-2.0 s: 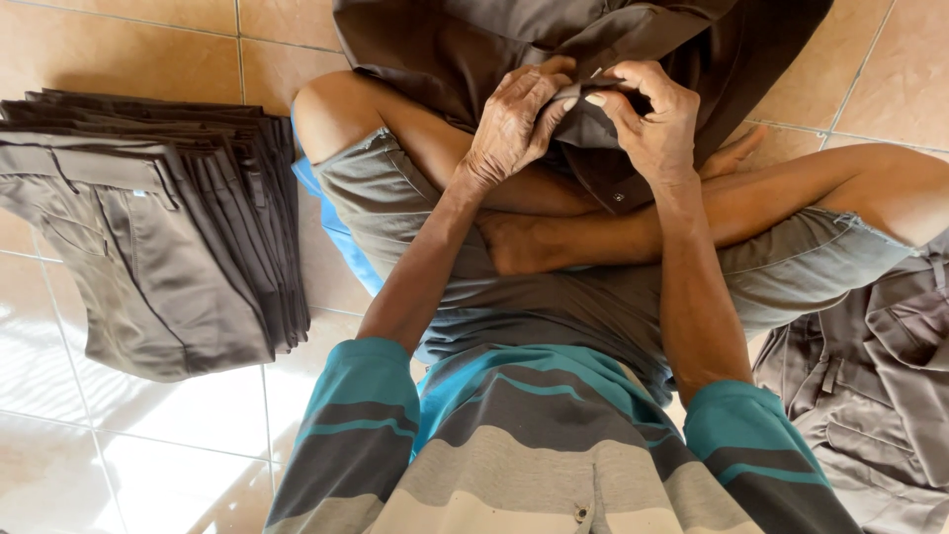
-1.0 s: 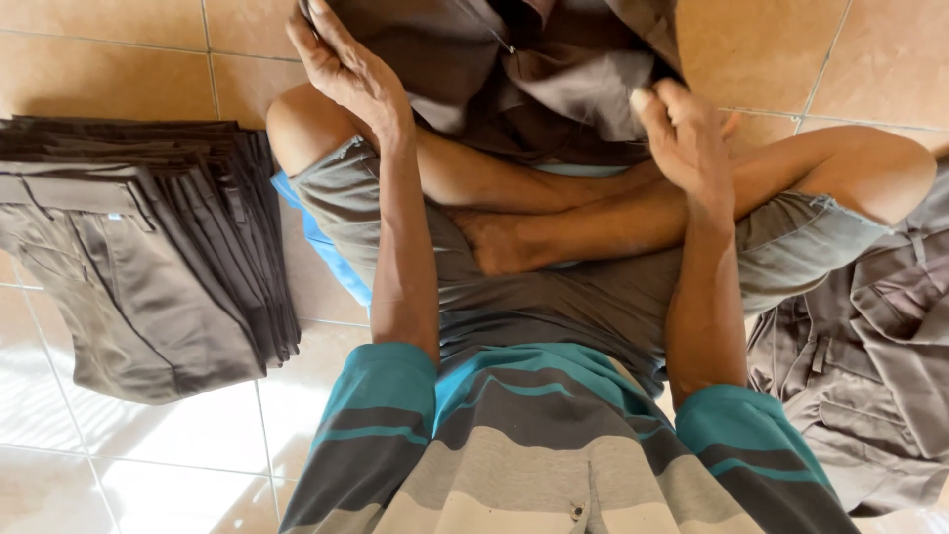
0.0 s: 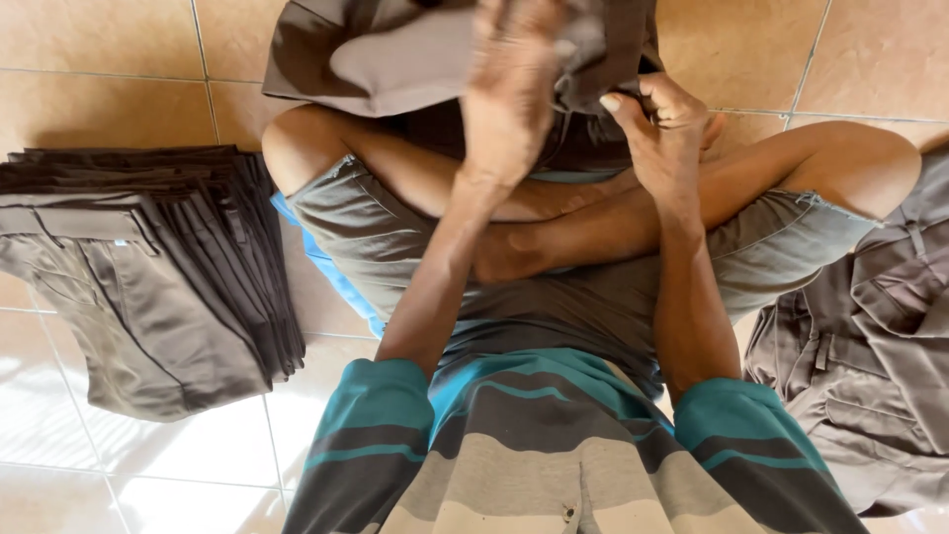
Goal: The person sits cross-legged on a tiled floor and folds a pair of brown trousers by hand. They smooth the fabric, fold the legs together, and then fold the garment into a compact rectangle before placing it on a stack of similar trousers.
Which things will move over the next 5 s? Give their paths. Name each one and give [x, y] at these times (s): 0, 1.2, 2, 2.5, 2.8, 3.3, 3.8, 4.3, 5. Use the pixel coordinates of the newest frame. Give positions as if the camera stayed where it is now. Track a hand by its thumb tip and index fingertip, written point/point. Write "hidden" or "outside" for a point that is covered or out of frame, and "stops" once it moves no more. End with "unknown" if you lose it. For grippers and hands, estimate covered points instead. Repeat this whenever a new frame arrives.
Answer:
dark brown trousers: [474, 59] [467, 69] outside [553, 12] [574, 31] [573, 53] [574, 67] [540, 45] [529, 26]
left hand: [545, 56]/[530, 25] [577, 117]/[574, 82] outside [243, 37]/[255, 48] [237, 37]/[230, 35] [230, 37]/[218, 32] [236, 44]/[215, 42] [222, 38]/[209, 41] [236, 22]/[197, 50]
right hand: [610, 95]/[613, 95] [594, 108]/[593, 82] [509, 116]/[507, 81] [641, 77]/[670, 61] [714, 43]/[732, 60] [610, 83]/[610, 59] [595, 134]/[586, 122] [668, 55]/[661, 48] [679, 43]/[675, 42]

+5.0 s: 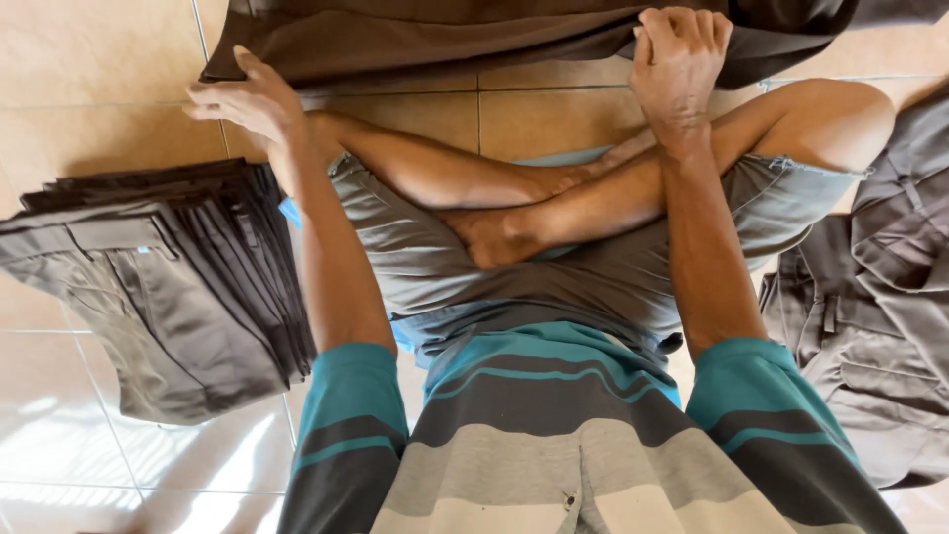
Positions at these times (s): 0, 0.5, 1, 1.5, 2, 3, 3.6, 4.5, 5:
dark brown trousers: [504, 27] [508, 1] [426, 12] [422, 17] outside outside [399, 3] [420, 34] [418, 7]
left hand: [240, 50]/[206, 78] [563, 32]/[586, 16] outside outside unknown
right hand: [646, 29]/[643, 27] [651, 16]/[641, 23] [598, 57]/[597, 53] [638, 55]/[636, 56] outside [636, 22]/[659, 24] [591, 28]/[607, 32] outside/[698, 3] outside/[690, 15]

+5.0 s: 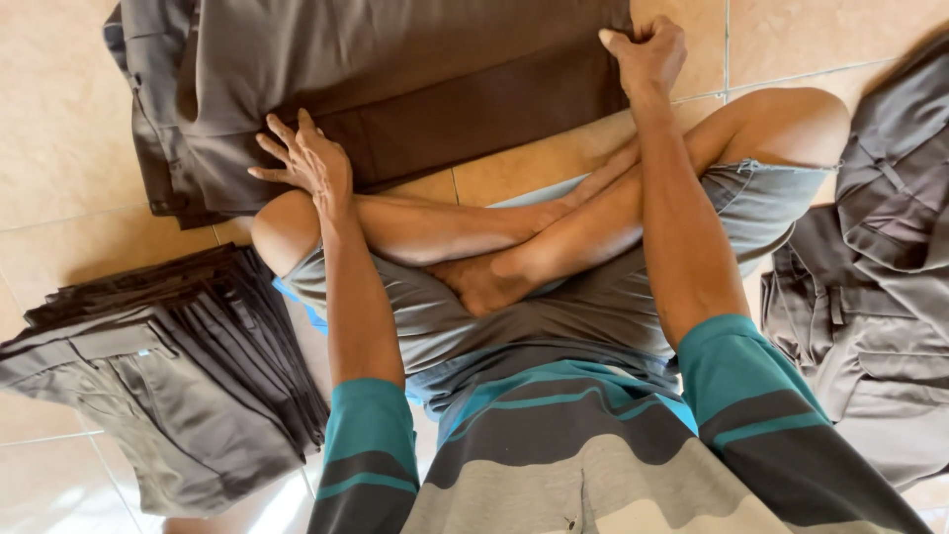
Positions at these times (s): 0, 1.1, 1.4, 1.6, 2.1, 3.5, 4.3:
dark brown trousers: [378, 82] [371, 83] [399, 78] [401, 69] [401, 71] [373, 68] [358, 71]
left hand: [319, 146]/[303, 111] [436, 164]/[433, 131] [443, 163]/[430, 129] [441, 163]/[426, 128] [448, 168]/[429, 123] stops
right hand: [605, 33]/[636, 49] [543, 54]/[574, 59] [618, 8]/[647, 21] outside/[661, 3] [495, 128]/[490, 78] [583, 30]/[615, 26] [536, 56]/[549, 54]

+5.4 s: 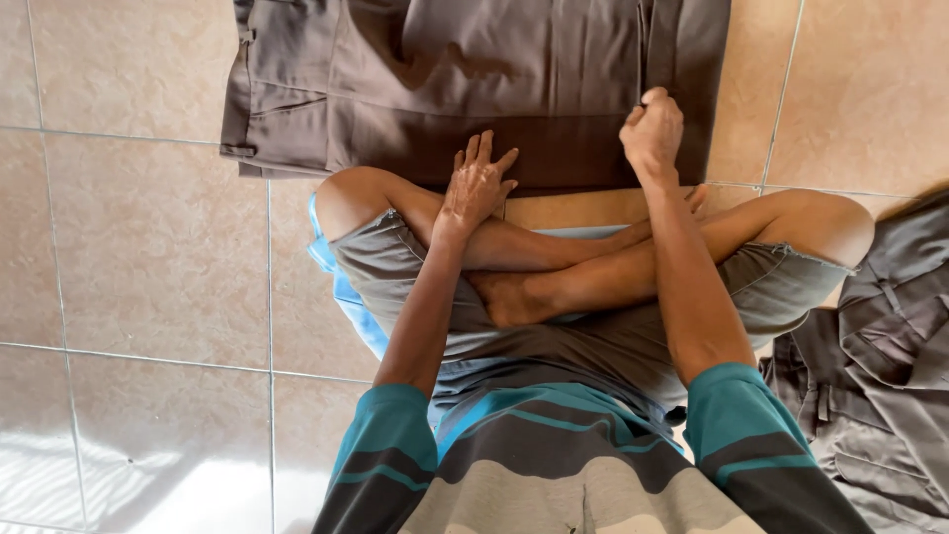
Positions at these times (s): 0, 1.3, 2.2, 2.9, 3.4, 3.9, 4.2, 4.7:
dark brown trousers: [474, 82] [504, 85] [498, 79] [465, 87] [419, 94] [426, 95] [463, 97] [447, 93]
left hand: [513, 183]/[514, 149] [510, 166]/[504, 142] [546, 125]/[530, 123] [497, 140]/[471, 84] [461, 127]/[446, 124] [455, 130]/[445, 135] [474, 138]/[465, 137] [462, 133]/[456, 136]
right hand: [641, 111]/[642, 108] [724, 115]/[777, 103] [683, 110]/[694, 110] [664, 126]/[701, 108] [628, 111]/[642, 116] [637, 111]/[651, 114] [687, 112]/[703, 115] [621, 120]/[642, 81]

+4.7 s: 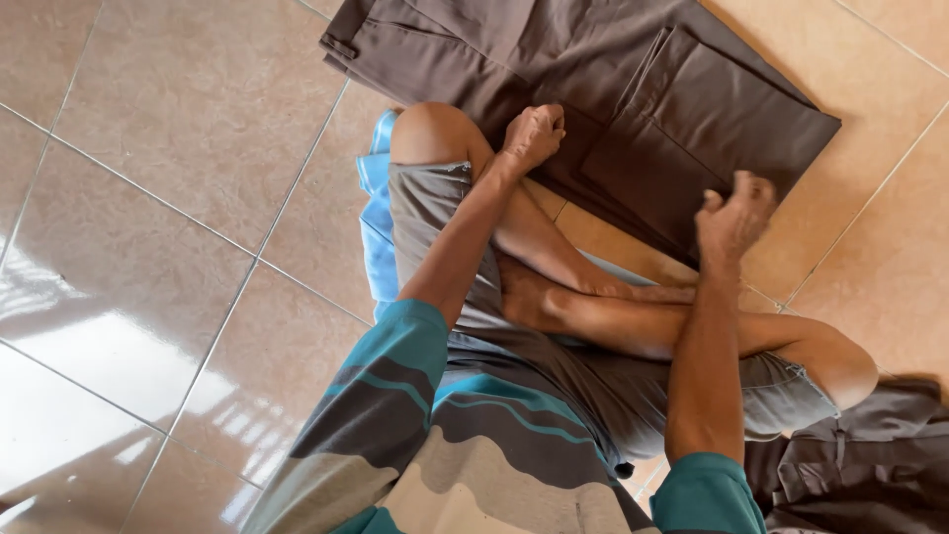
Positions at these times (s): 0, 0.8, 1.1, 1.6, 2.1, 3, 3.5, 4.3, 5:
dark brown trousers: [571, 92] [570, 103] [573, 105] [568, 104] [624, 121] [565, 65] [652, 108] [681, 118] [667, 130]
left hand: [563, 135]/[557, 135] [587, 158]/[580, 158] [611, 153]/[587, 147] [587, 146]/[578, 146] [629, 190]/[629, 159] [577, 193]/[586, 181] [624, 192]/[624, 197] [602, 44]/[597, 38] [600, 112]/[577, 101]
right hand: [709, 197]/[749, 174] [761, 210]/[772, 218] [767, 205]/[773, 220] [751, 205]/[758, 227] [852, 226]/[860, 243] [646, 139]/[658, 160] [734, 189]/[746, 202] [739, 210]/[752, 213] [742, 199]/[751, 210]

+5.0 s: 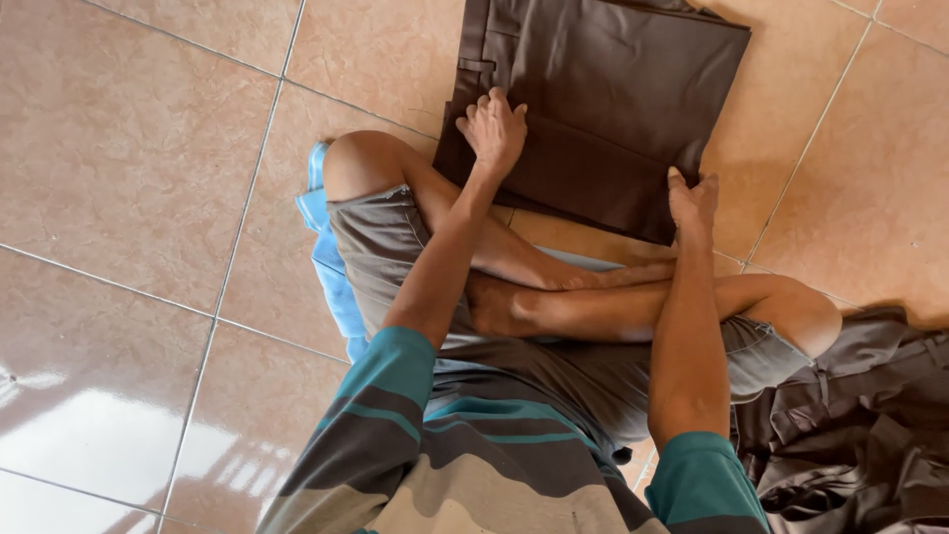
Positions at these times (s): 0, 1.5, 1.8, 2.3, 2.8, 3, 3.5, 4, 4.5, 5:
dark brown trousers: [593, 111] [615, 100] [574, 58] [581, 98] [579, 99] [576, 101] [618, 94] [617, 91] [610, 81] [610, 81]
left hand: [524, 105]/[499, 98] [622, 92]/[657, 57] [683, 91]/[732, 57] [578, 223]/[598, 190] [538, 201]/[540, 166] [537, 190]/[541, 164] [487, 133]/[476, 120] [528, 196]/[507, 194] outside/[469, 10] [495, 10]/[469, 21]
right hand: [679, 167]/[691, 175] [633, 59]/[620, 39] [674, 63]/[667, 64] [649, 159]/[644, 184] [641, 165]/[659, 177] [632, 176]/[646, 179] [685, 172]/[721, 163] [613, 179]/[635, 149] [532, 203]/[521, 178] [537, 203]/[524, 178]

